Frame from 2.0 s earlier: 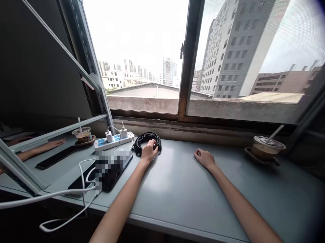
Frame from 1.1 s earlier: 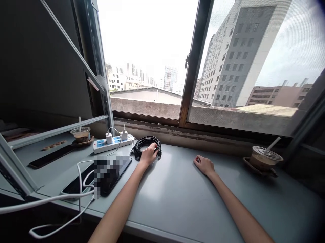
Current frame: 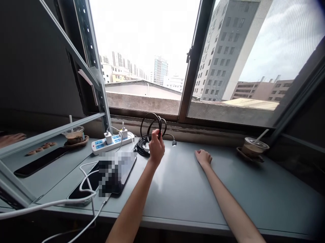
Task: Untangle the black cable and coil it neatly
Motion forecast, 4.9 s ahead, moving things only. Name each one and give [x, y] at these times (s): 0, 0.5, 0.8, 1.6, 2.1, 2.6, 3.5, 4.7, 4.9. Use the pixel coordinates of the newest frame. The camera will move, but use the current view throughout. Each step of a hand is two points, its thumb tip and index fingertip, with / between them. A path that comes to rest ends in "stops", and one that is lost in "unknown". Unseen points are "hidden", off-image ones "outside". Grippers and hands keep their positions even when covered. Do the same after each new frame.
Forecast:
black HDMI cable: [154, 128] [185, 160] [186, 160] [185, 162] [183, 162] [184, 161] [192, 141] [201, 118] [201, 118]
left hand: [159, 134]/[158, 131] [189, 162]/[192, 161] [195, 169]/[194, 164] [197, 173]/[187, 176] [196, 171]/[189, 174] [187, 150]/[186, 162] [189, 146]/[191, 147] [178, 109]/[165, 101] [172, 107]/[168, 105]

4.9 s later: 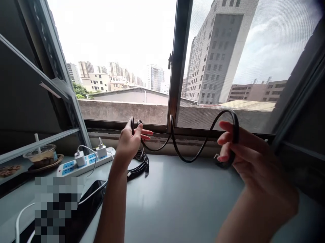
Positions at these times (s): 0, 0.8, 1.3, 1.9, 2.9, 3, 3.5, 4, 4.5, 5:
black HDMI cable: [177, 142] [174, 137] [179, 144] [178, 152] [181, 165] [180, 161] [179, 153] [171, 141] [170, 136] [172, 135]
left hand: [145, 124]/[143, 121] [165, 133]/[165, 128] [161, 127]/[162, 136] [163, 127]/[168, 145] [173, 146]/[170, 140] [173, 156]/[175, 134] [172, 136]/[170, 148] [163, 126]/[147, 147] [148, 116]/[142, 144] [148, 118]/[144, 144]
right hand: [229, 143]/[224, 129] [179, 135]/[179, 124] [198, 131]/[203, 119] [177, 136]/[179, 141] [175, 155]/[171, 151] [178, 148]/[174, 138] [184, 138]/[179, 130] [180, 134]/[178, 129] [182, 133]/[177, 130] [183, 133]/[178, 133]

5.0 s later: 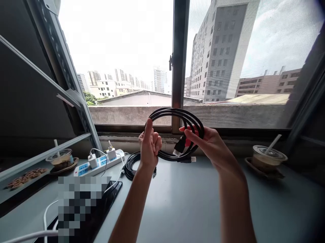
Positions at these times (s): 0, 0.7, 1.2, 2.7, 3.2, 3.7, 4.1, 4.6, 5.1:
black HDMI cable: [175, 134] [179, 144] [183, 156] [168, 140] [167, 134] [177, 141] [181, 147] [179, 158] [180, 168]
left hand: [151, 120]/[149, 145] [167, 125]/[159, 141] [179, 130]/[165, 144] [164, 125]/[159, 144] [164, 122]/[159, 146] [172, 126]/[163, 148] [172, 128]/[165, 144] [171, 154]/[169, 146] [170, 166]/[169, 160]
right hand: [185, 132]/[181, 133] [187, 132]/[185, 139] [185, 131]/[182, 133] [172, 143]/[176, 147] [175, 147]/[178, 143] [177, 133]/[184, 123] [190, 124]/[182, 127] [182, 145]/[181, 149] [182, 156]/[183, 156]

